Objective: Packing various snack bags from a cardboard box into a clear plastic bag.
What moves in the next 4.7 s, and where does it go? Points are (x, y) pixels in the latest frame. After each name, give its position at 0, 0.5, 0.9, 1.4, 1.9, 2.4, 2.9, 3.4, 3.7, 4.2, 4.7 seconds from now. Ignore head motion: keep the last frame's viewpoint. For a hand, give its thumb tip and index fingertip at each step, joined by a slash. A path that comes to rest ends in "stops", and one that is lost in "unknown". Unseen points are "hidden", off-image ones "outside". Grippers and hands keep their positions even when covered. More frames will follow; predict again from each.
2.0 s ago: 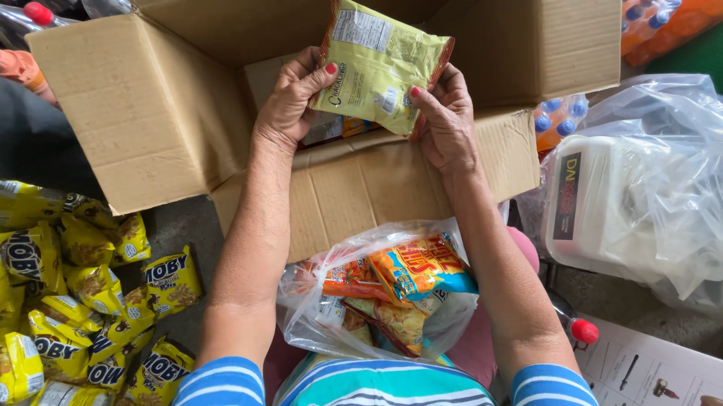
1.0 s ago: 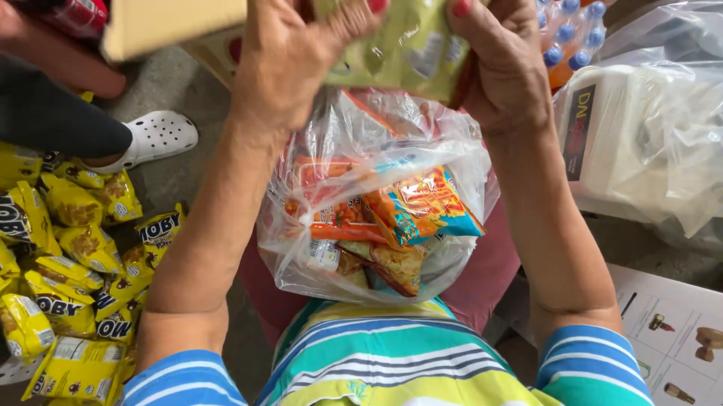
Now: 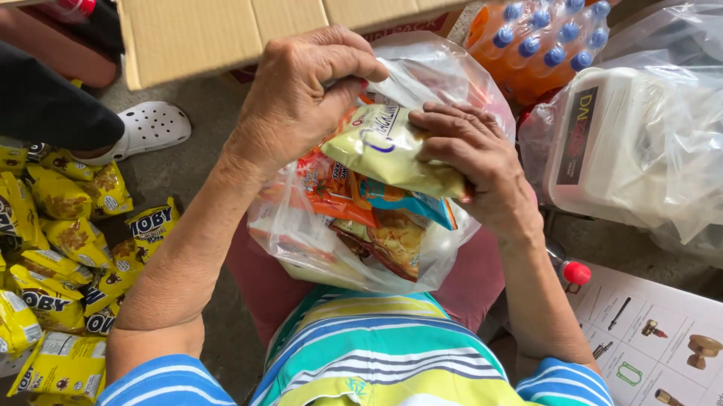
large cardboard box: (282, 23) (282, 23) (301, 5) outside outside outside outside outside stops
clear plastic bag of snacks: (378, 180) (380, 173) (372, 167) (383, 194) stops
pale green cracklings snack bag: (393, 149) (383, 128) (387, 123) stops
orange and blue snack bag: hidden hidden hidden outside outside outside outside outside outside (428, 31) (444, 91)
right hand: (421, 179)/(427, 153) (413, 179)/(410, 141) (402, 161)/(393, 140) (345, 11)/(363, 5) (332, 76)/(362, 38) (334, 73)/(360, 26) (327, 72)/(354, 31) outside outside outside (530, 56)/(501, 60)

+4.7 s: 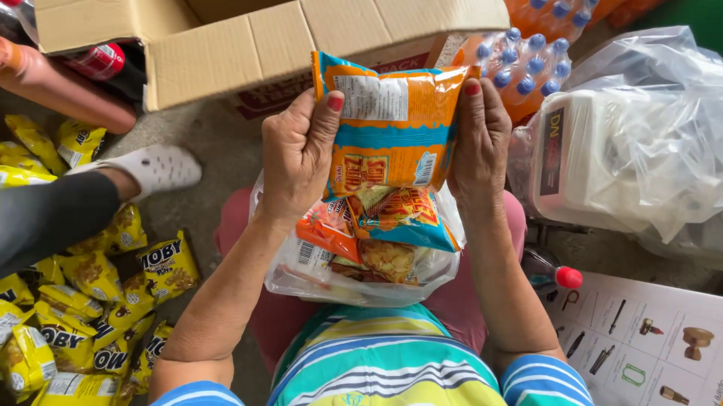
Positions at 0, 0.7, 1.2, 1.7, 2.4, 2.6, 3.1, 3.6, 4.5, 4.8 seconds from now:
large cardboard box: (288, 34) (288, 34) (288, 34) (288, 34) (300, 52) (302, 56) (308, 59) (316, 23) (328, 25) (327, 25)
clear plastic bag of snacks: (361, 237) (361, 237) (359, 193) (360, 185) (355, 198) (375, 222) stops
orange and blue snack bag: (390, 130) (436, 146) (386, 220) (386, 194) (371, 175) (401, 237) stops
orange and blue snack bag: (346, 48) (346, 48) (346, 48) (346, 48) (346, 48) (346, 48) (346, 48) (350, 40) (360, 57) (363, 54)
left hand: (337, 99)/(349, 99) (367, 152)/(372, 143) (348, 220)/(315, 153) (333, 197)/(342, 144) unknown
right hand: (478, 90)/(455, 94) (559, 81)/(526, 101) (435, 170)/(452, 143) (352, 223)/(336, 176) (348, 221)/(335, 202) (346, 169)/(350, 151) (319, 162)/(325, 91) (324, 161)/(332, 90) (333, 167)/(332, 99) (334, 167)/(331, 99)

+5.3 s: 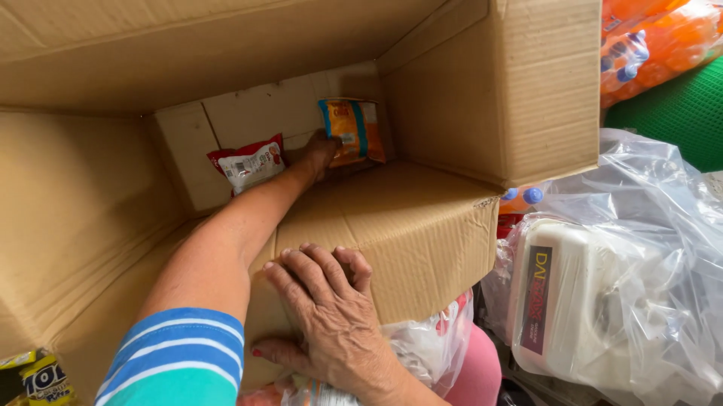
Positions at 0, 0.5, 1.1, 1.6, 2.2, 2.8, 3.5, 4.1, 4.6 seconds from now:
large cardboard box: (282, 158) (222, 251) outside stops
clear plastic bag of snacks: (407, 355) (407, 355) (407, 355) (407, 355) (407, 355) outside outside outside outside
orange and blue snack bag: (352, 131) (336, 142) (277, 339) (285, 347) outside outside outside outside outside
left hand: (344, 146)/(345, 141) (276, 146)/(290, 137) outside/(170, 357) outside/(198, 384) outside outside outside outside outside
right hand: (259, 356)/(273, 267) (245, 346)/(253, 272) (360, 318)/(344, 272) (397, 332)/(358, 308) outside outside outside outside outside

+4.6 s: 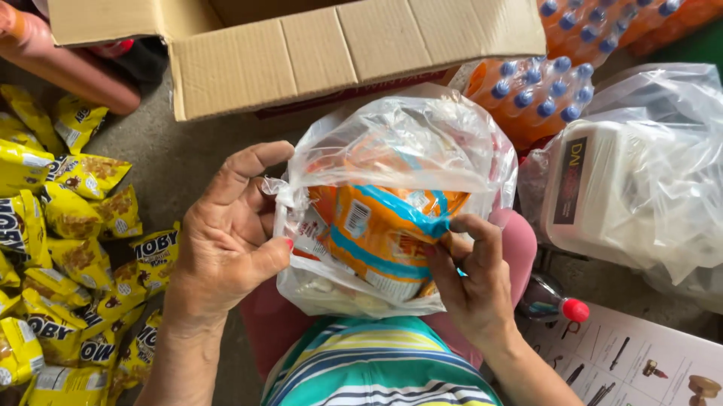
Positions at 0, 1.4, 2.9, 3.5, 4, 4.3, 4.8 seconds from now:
large cardboard box: (333, 39) (348, 24) outside outside stops
clear plastic bag of snacks: (390, 203) (399, 231) stops
orange and blue snack bag: (386, 237) (365, 277) stops
red and white snack bag: hidden (319, 62) (353, 44) (409, 22) (398, 31) (394, 29) (405, 2)
left hand: (296, 242)/(285, 147) (336, 126)/(315, 88) (338, 50)/(329, 24) outside outside outside outside
right hand: (433, 250)/(455, 221) (384, 81)/(404, 59) (379, 109)/(401, 72) outside outside/(443, 1) outside/(443, 1) outside

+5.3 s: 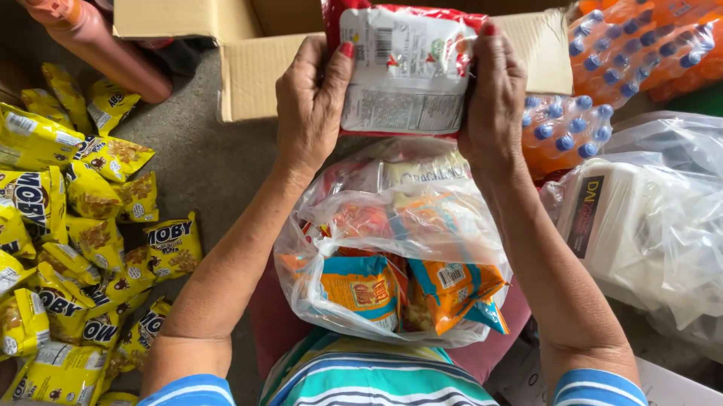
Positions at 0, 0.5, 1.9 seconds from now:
clear plastic bag of snacks: (395, 242) (395, 242) (402, 219)
red and white snack bag: (403, 70) (398, 95) (503, 258)
left hand: (347, 50)/(350, 58) (329, 67)/(332, 87) (375, 263)/(380, 236)
right hand: (500, 28)/(463, 32) (478, 49)/(458, 67) (559, 227)/(554, 202)

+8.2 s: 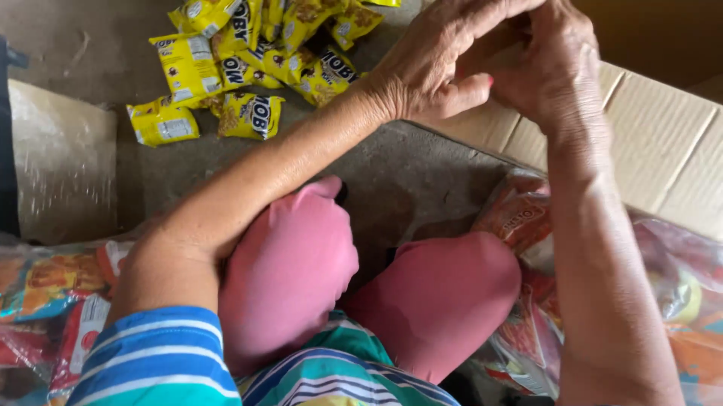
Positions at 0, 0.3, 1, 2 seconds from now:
large cardboard box: (621, 101) (626, 82) (553, 8) (383, 52)
yellow Moby snack bag: (189, 68) (189, 68) (189, 68) (156, 87)
left hand: (487, 83)/outside (478, 74)/outside (383, 29)/outside (150, 85)/(149, 78)
right hand: (478, 63)/(513, 14) (458, 53)/(494, 5) (476, 44)/(506, 45) (251, 93)/(245, 55)

